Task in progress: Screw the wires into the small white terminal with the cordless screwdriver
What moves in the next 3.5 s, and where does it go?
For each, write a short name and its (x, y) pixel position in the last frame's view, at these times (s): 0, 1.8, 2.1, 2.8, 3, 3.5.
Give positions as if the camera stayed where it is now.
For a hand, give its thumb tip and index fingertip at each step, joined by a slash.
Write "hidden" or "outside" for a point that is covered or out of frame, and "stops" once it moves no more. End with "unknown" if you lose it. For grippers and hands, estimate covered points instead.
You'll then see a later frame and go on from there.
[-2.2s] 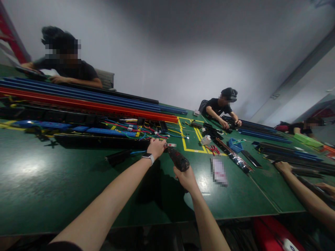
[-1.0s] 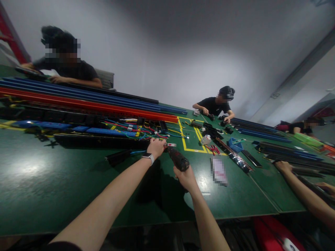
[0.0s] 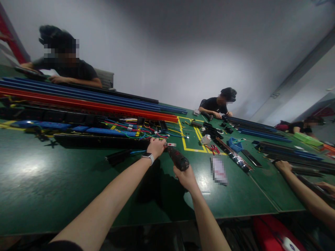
black cordless screwdriver: (178, 160) (188, 143) (190, 143) (193, 143) stops
short red wire: hidden hidden hidden hidden (207, 141) (183, 141)
right hand: (174, 167)/(174, 165) (188, 152)/(193, 141) unknown

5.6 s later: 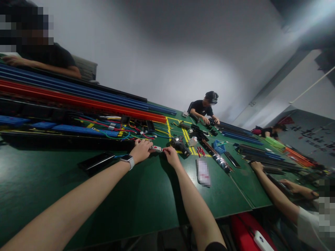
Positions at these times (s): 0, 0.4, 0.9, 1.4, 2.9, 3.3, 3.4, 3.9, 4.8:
black cordless screwdriver: (179, 145) (179, 145) (176, 143) (178, 139) (169, 171) stops
right hand: (165, 150)/(162, 150) (167, 151)/(163, 148) (178, 148)/(182, 143) (179, 144)/(181, 140) (163, 176)/(164, 174) stops

